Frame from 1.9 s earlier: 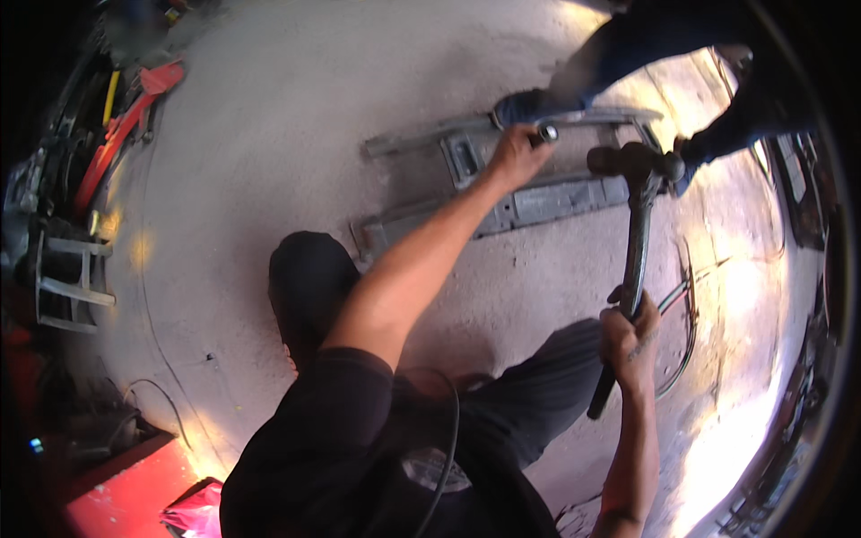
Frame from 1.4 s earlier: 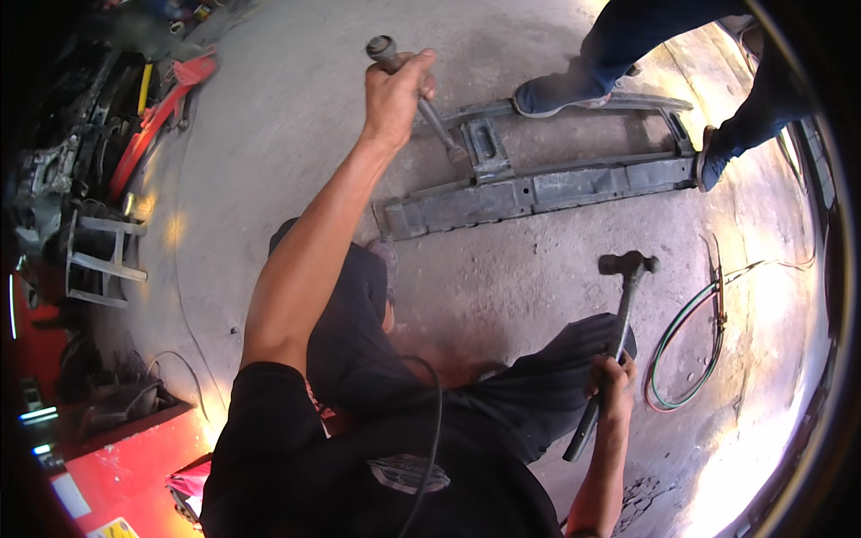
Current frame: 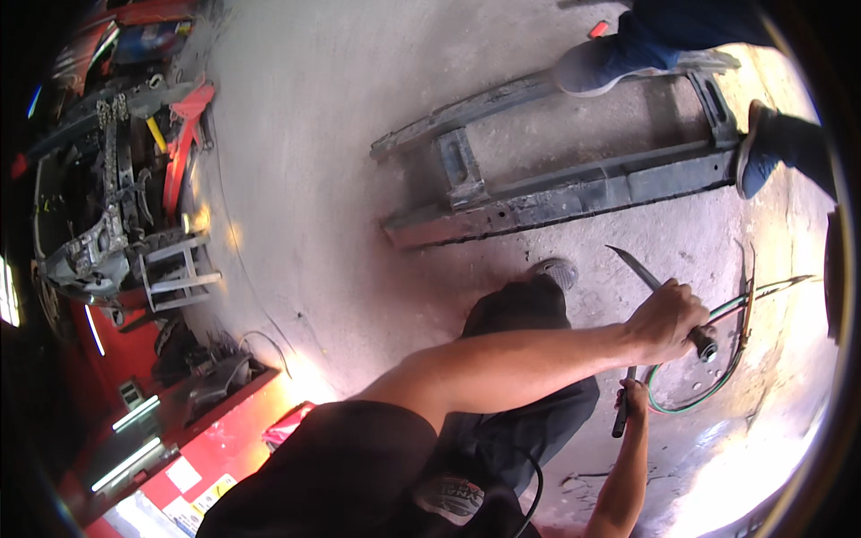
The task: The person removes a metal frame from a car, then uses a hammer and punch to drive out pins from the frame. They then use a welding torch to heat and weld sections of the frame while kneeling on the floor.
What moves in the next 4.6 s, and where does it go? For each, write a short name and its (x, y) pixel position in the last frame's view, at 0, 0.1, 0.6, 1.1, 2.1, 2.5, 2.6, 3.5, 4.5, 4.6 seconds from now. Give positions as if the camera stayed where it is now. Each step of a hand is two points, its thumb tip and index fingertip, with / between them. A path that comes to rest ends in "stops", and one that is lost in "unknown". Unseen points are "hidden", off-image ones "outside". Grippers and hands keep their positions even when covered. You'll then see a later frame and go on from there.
ball-peen hammer: (631, 374) (638, 390) (711, 332) (735, 289) (732, 305) (798, 268) (824, 284) (826, 261) hidden hidden
long steel chisel punch: (665, 299) (663, 296) (693, 273) (759, 230) (783, 121) (785, 129) (783, 125) (781, 142) (788, 144) (780, 121)
left hand: (702, 337)/(690, 337) (702, 339)/(691, 335) (718, 282)/(708, 287) (776, 236)/(753, 253) (801, 135)/(789, 130) (799, 145)/(783, 147) (794, 138)/(780, 140) (788, 150)/(778, 149) stops
right hand: (624, 382)/(622, 384) (632, 383)/(630, 387) (707, 339)/(707, 339) (749, 312)/(751, 306) (733, 317)/(732, 315) (774, 326)/(777, 312) (795, 324)/(795, 313) (802, 303)/(801, 295) unknown

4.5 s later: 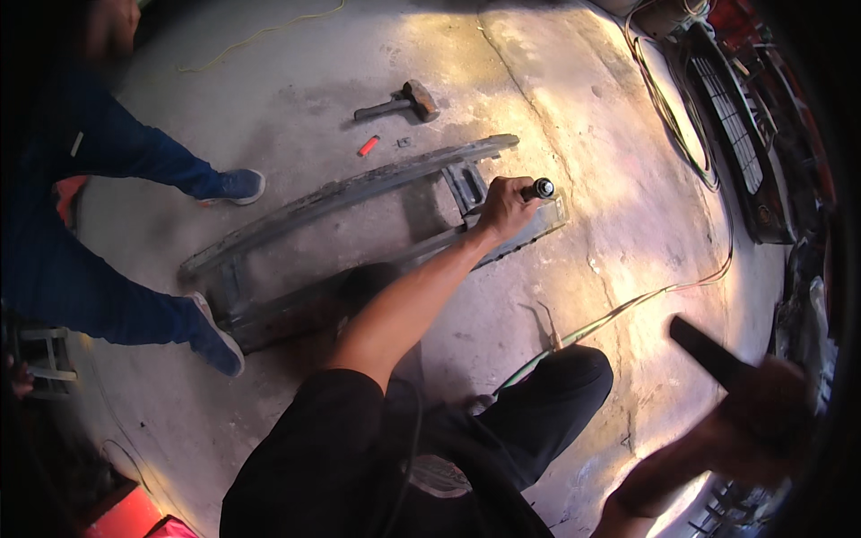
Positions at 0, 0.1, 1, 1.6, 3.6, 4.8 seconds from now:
ball-peen hammer: (727, 370) (610, 259) (596, 313) (592, 313) (621, 325) (659, 285)
long steel chisel punch: (535, 191) (523, 173) (533, 152) (555, 159) (537, 144) (561, 174)
left hand: (541, 193)/(523, 204) (537, 190)/(520, 200) (551, 154)/(540, 170) (572, 166)/(554, 178) (555, 150)/(541, 166) (572, 163)/(557, 175)
right hand: (743, 347)/(726, 322) (583, 328)/(581, 333) (554, 365)/(554, 371) (557, 362)/(557, 365) (586, 369)/(584, 372) (638, 322)/(630, 337)

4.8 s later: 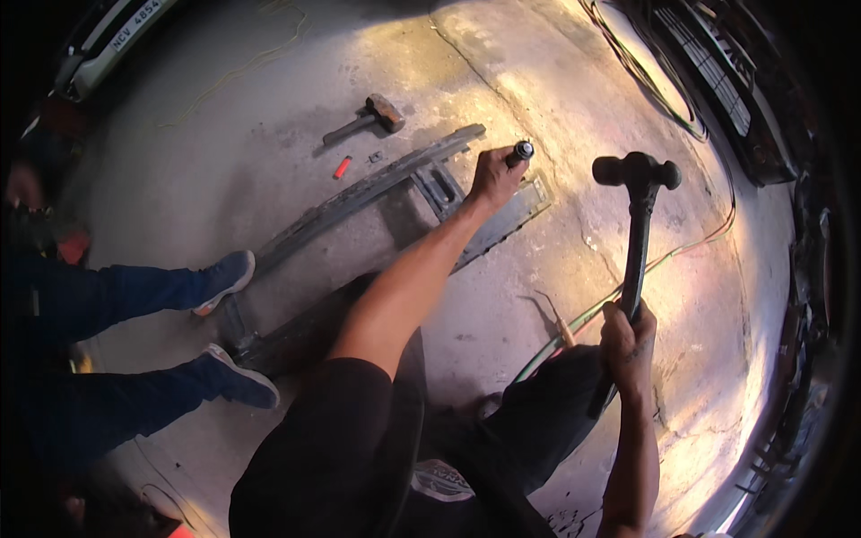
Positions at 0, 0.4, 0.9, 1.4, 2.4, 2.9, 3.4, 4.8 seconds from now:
ball-peen hammer: (636, 253) (581, 310) (572, 296) (545, 243) (593, 270) (558, 280) hidden (525, 347)
long steel chisel punch: (518, 155) (467, 137) (467, 162) (474, 161) (410, 147) (439, 169) (467, 178) (511, 359)
left hand: (527, 141)/(515, 157) (485, 130)/(475, 153) (484, 153)/(477, 167) (492, 162)/(483, 172) (446, 139)/(446, 157) (469, 160)/(464, 175) (492, 173)/(482, 186) (434, 284)/(426, 261)
right hand: (619, 298)/(613, 315) (552, 368)/(553, 371) (541, 359)/(547, 359) (539, 313)/(549, 313) (549, 339)/(551, 345) (530, 354)/(536, 355) unknown

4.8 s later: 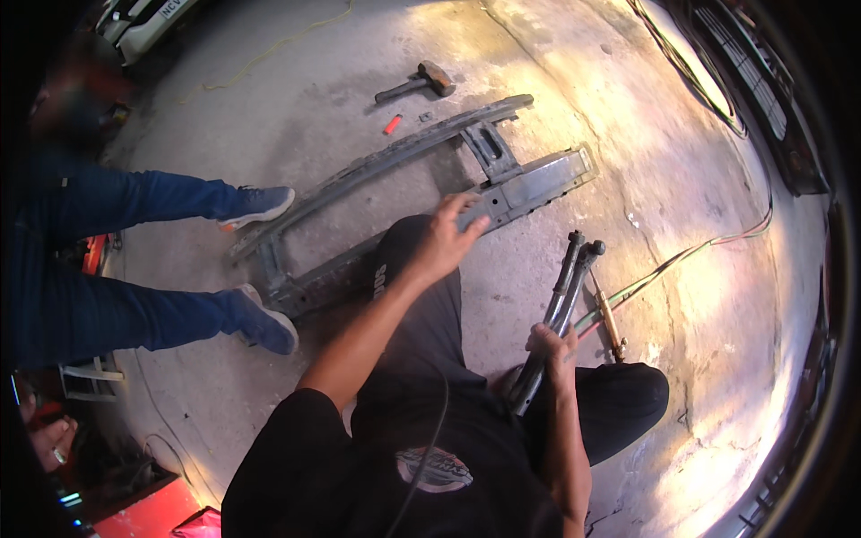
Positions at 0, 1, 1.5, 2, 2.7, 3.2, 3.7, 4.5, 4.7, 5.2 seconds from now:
ball-peen hammer: (568, 303) (545, 323) (562, 301) (568, 302) (540, 309) stops
long steel chisel punch: (557, 296) (521, 324) (537, 300) (554, 314) (539, 317) (529, 318) stops
gray metal bumper frame: (404, 208) (404, 208) (404, 208) (404, 208) (404, 208) (405, 208) (394, 208) (322, 241) (333, 231) (380, 197)
left hand: (480, 222)/(474, 201) (421, 254)/(411, 229) (425, 265)/(412, 233) (418, 264)/(412, 232) (415, 265)/(397, 231) (390, 278)/(378, 242) (372, 299)/(366, 255) (329, 273)/(342, 233) (333, 275)/(326, 229) (331, 251)/(318, 212)
right hand: (541, 327)/(543, 326) (541, 349)/(549, 341) (573, 329)/(573, 310) (578, 351)/(584, 319) (483, 261)/(497, 255) (453, 234)/(457, 238) (451, 233)/(453, 243) (463, 209)/(467, 213) (457, 205)/(468, 205) (464, 173)/(465, 177)

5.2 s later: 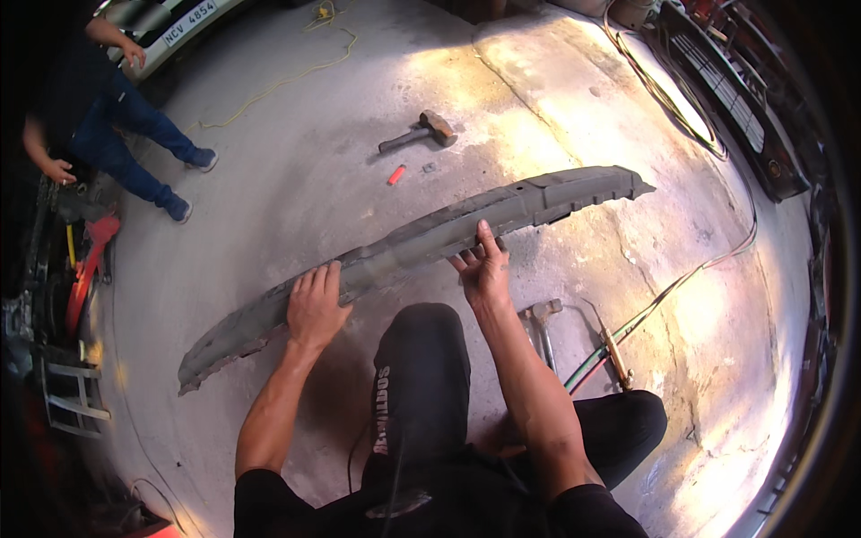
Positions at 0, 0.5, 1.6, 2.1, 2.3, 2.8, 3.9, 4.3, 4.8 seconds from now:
gray metal bumper frame: (410, 249) (432, 253) (420, 276) (434, 279) stops
brass welding torch with hoses: (613, 352) (613, 352) (613, 352) (613, 352) (612, 355) (635, 362) hidden hidden (715, 4)
left hand: (347, 303)/(335, 263) (327, 294)/(322, 256) (361, 302)/(351, 254) (395, 278)/(389, 246) (444, 281)/(443, 258) (439, 391)/(437, 375) (195, 248)/(203, 262) (304, 89)/(301, 98) (354, 145)/(350, 147)
right hand: (484, 224)/(481, 229) (450, 230)/(464, 213) (564, 388)/(567, 375) (634, 390)/(640, 370) (619, 385)/(629, 375) (652, 409)/(655, 393) unknown

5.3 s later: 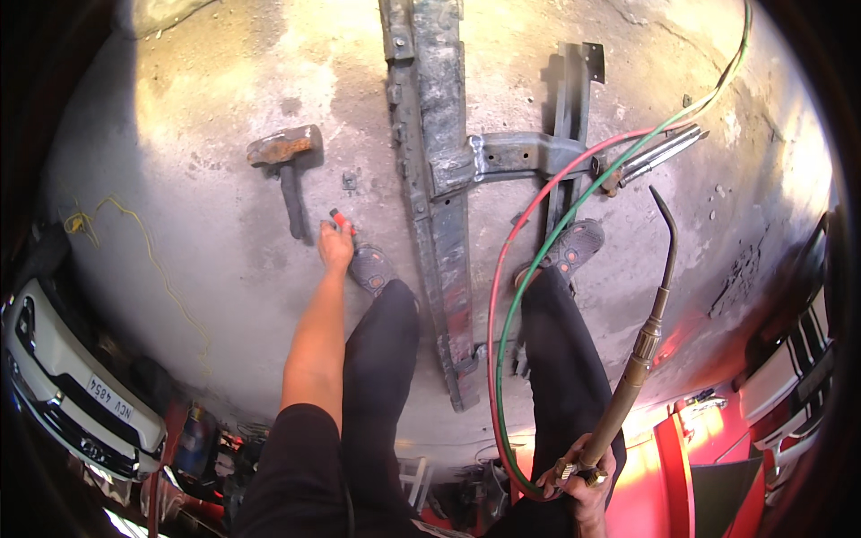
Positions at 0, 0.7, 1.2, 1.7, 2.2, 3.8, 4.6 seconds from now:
brass welding torch with hoses: (638, 363) (636, 476) hidden hidden hidden hidden hidden
red lighter: (342, 221) (465, 476) hidden hidden hidden hidden hidden
left hand: (348, 225)/(330, 224) (453, 455)/(446, 432) outside unknown
right hand: (559, 483)/(579, 447) outside/(622, 496) unknown

